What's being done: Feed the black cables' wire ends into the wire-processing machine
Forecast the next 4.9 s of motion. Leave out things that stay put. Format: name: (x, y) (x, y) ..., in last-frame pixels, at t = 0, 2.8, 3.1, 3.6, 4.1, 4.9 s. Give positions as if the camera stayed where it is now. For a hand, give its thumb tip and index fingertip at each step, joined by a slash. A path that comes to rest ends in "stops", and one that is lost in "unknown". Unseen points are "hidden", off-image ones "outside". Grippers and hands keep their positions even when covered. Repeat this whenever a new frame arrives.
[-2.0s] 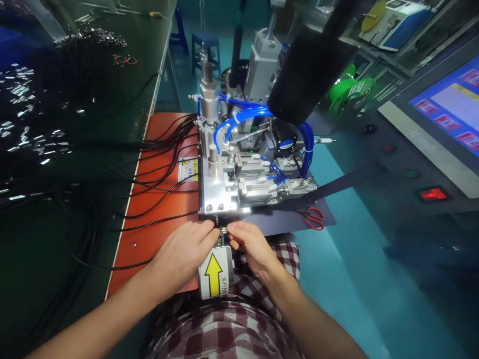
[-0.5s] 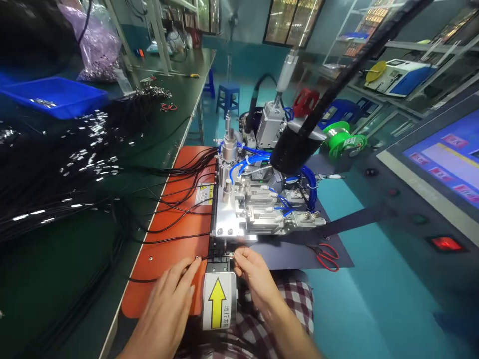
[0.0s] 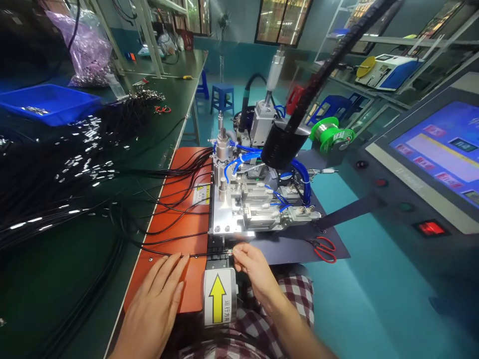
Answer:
black cable: (151, 250) (176, 236) stops
left hand: (179, 284)/(188, 255) (208, 310)/(214, 287) (226, 291)/(236, 269) (242, 276)/(249, 268) (236, 276)/(242, 262) (237, 263)/(233, 274)
right hand: (233, 247)/(235, 256) (226, 294)/(231, 288) (235, 288)/(238, 283) (258, 268)/(255, 270) (243, 273)/(243, 279) (239, 283)/(240, 292)

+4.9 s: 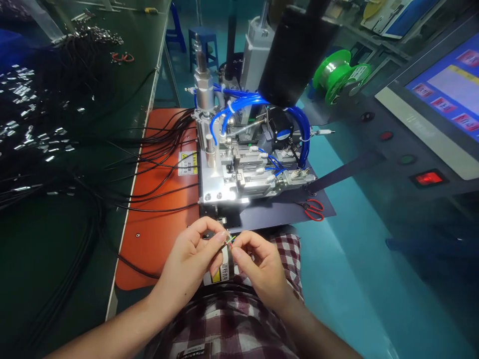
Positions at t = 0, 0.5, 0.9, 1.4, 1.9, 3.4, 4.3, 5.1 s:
left hand: (229, 231)/(226, 242) (233, 240)/(232, 244) (234, 243)/(234, 247) (236, 244)/(234, 250) (238, 257)/(236, 265) (231, 242)/(231, 250) (231, 240)/(228, 251) (205, 228)/(220, 224)
right hand: (232, 249)/(234, 257) (237, 245)/(236, 251) (238, 239)/(241, 249) (242, 239)/(241, 248) (237, 246)/(241, 253) (231, 243)/(234, 246) (233, 237)/(234, 247) (227, 218)/(232, 224)

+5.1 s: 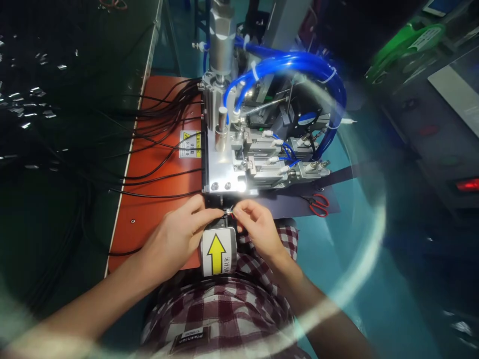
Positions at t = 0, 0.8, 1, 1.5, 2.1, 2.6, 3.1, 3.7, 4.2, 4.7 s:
black cable: (121, 254) (124, 251) (124, 251) (125, 250) (127, 248) (130, 245) (129, 244) (126, 246) (124, 246) (120, 250)

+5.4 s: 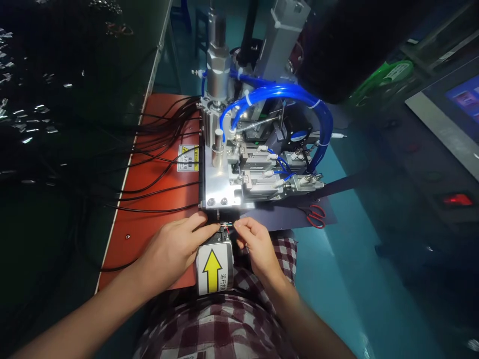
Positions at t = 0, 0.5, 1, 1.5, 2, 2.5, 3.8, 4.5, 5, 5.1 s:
black cable: (114, 269) (117, 267) (114, 270) (118, 271) (121, 268) (108, 281) (105, 259) (138, 228) stops
black cable: hidden hidden hidden hidden hidden hidden hidden (39, 271) (64, 237) (121, 236)
left hand: (203, 229)/(220, 225) (204, 230)/(220, 225) (202, 230)/(219, 225) (203, 242)/(219, 228) (203, 241)/(222, 227) (178, 260)/(186, 231) (171, 249)/(171, 218) (11, 297)/(21, 302) (60, 236)/(84, 218) (85, 227)/(99, 220)
right hand: (234, 222)/(234, 231) (232, 226)/(233, 237) (230, 218)/(232, 227) (229, 218)/(231, 228) (230, 218)/(231, 227) (229, 219)/(230, 230) (251, 228)/(245, 238) (270, 242)/(265, 255) (204, 289)/(200, 269) (180, 306)/(178, 259)

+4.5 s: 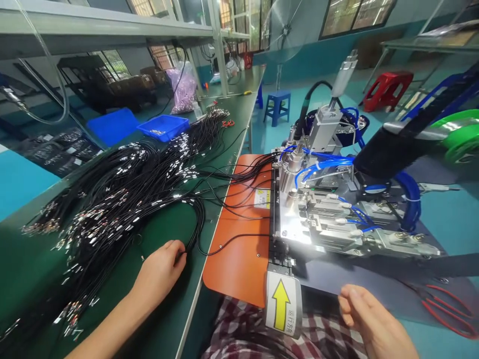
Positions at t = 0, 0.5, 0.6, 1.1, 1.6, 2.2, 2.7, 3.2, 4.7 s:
black cable: (191, 244) (211, 227) (229, 237) (226, 240) (218, 275) (224, 267) (220, 271) (225, 271) (231, 270)
left hand: (183, 252)/(183, 257) (213, 226)/(216, 221) (219, 225)/(219, 224) (222, 241)/(212, 248) (287, 284)/(296, 267) (306, 270)/(309, 265) (307, 270)/(303, 274) (305, 280)/(300, 286) (309, 283)/(303, 288)
right hand: (349, 288)/(345, 307) (281, 297)/(278, 278) (262, 301)/(266, 260) (303, 279)/(304, 281) (298, 279)/(300, 283) (313, 272)/(309, 276) (301, 280)/(302, 289) (315, 286)/(313, 295) (337, 272)/(316, 274)

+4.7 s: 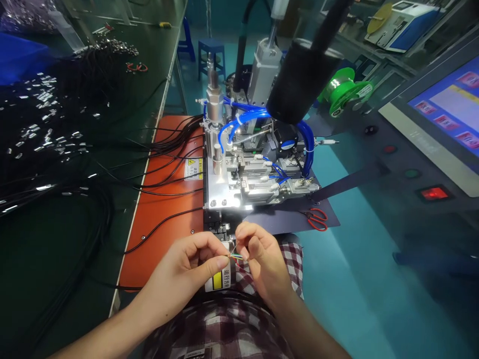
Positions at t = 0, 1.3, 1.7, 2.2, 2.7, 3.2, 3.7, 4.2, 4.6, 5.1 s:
left hand: (232, 254)/(228, 260) (233, 254)/(231, 258) (234, 256)/(232, 260) (232, 251)/(227, 255) (232, 248)/(229, 257) (230, 251)/(225, 260) (231, 250)/(226, 259) (233, 254)/(229, 259) (232, 257)/(228, 262) (236, 270)/(233, 276)
right hand: (253, 236)/(238, 243) (237, 247)/(237, 259) (237, 249)/(240, 258) (236, 250)/(238, 257) (239, 250)/(240, 259) (239, 251)/(235, 257) (238, 252)/(239, 258) (239, 253)/(242, 262) (240, 254)/(244, 262) (240, 264)/(243, 270)

